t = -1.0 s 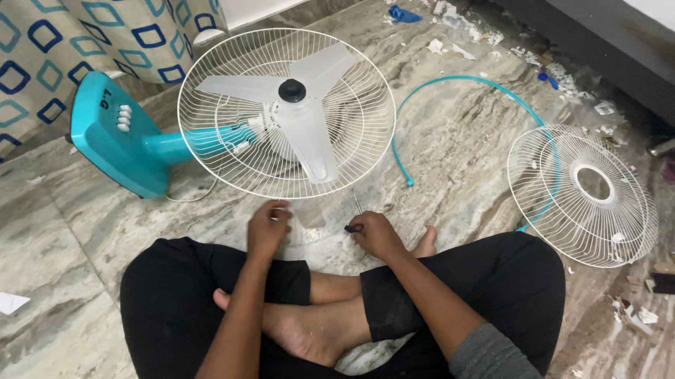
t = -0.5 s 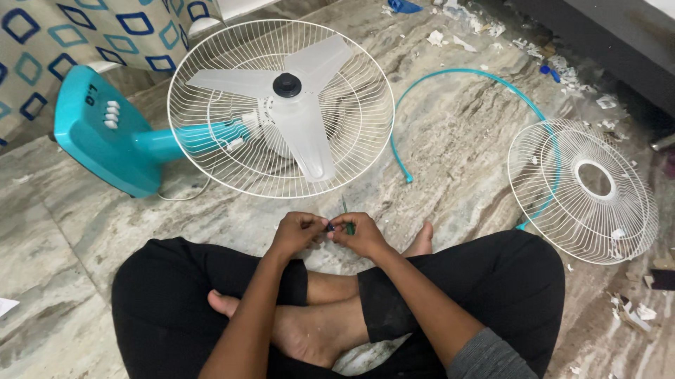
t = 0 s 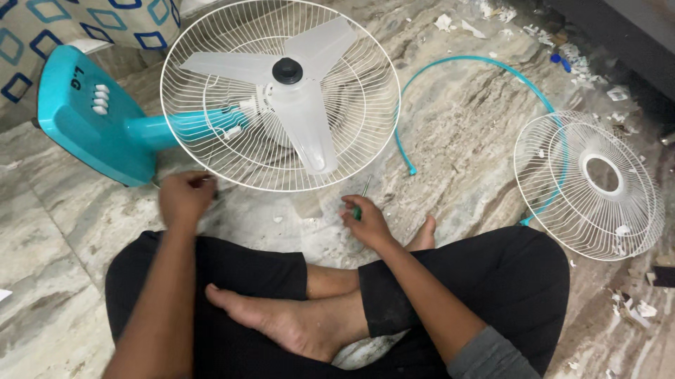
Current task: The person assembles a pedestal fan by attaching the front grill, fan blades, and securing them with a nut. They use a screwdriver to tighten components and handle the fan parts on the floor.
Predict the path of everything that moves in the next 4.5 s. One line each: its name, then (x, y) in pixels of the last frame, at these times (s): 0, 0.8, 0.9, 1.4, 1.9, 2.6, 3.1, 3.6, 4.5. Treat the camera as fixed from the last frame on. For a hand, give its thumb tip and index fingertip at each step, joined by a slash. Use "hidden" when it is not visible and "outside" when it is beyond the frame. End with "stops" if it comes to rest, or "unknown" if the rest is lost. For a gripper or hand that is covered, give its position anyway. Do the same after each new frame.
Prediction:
green-handled screwdriver: (358, 211) (375, 198) (383, 196) (424, 181) (496, 170) (520, 170) (536, 165) (564, 182) hidden
small black cylindrical piece: (200, 182) (97, 213) (97, 213) (97, 213) (97, 213) hidden hidden hidden hidden
teal plastic grill rim ring: (504, 66) (504, 66) (504, 66) (504, 66) (504, 66) (504, 66) (504, 66) (504, 66) (532, 69)
white wire front fan grill: (592, 183) (592, 183) (592, 183) (592, 183) (592, 183) (592, 183) (602, 176) (633, 187) (635, 188)
left hand: (214, 181)/(207, 174) (277, 196)/(274, 188) (305, 204)/(300, 191) (367, 206)/(361, 185) (413, 200)/(409, 176) (412, 183)/(413, 166) (419, 186)/(420, 169) (421, 190)/(426, 170) (417, 193)/(424, 176)
right hand: (342, 213)/(344, 200) (361, 197)/(364, 189) (368, 192)/(368, 187) (408, 178)/(404, 170) (470, 174)/(463, 177) (507, 171)/(508, 172) (519, 189)/(556, 152) (565, 199)/(571, 193) (540, 219)/(549, 216)

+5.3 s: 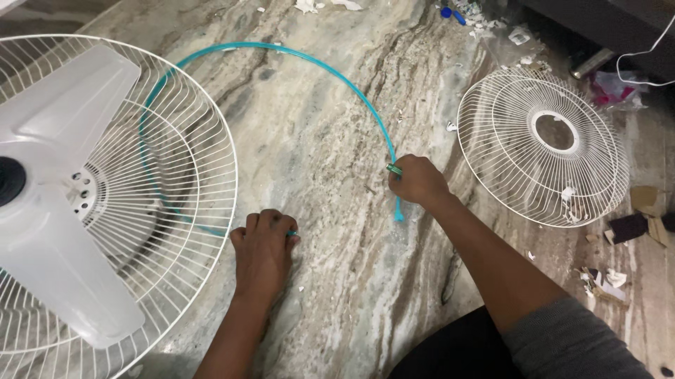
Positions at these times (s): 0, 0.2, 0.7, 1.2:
green-handled screwdriver: (394, 169) (385, 182) (365, 188) (349, 197)
teal plastic grill rim ring: (258, 45) (257, 50) (268, 66) (257, 77)
left hand: (295, 239)/(294, 230) (305, 258)/(306, 254) (283, 291)/(287, 268) (272, 297)/(272, 280)
right hand: (392, 177)/(397, 179) (383, 195)/(385, 191) (364, 199)/(366, 193) (349, 213)/(355, 205)

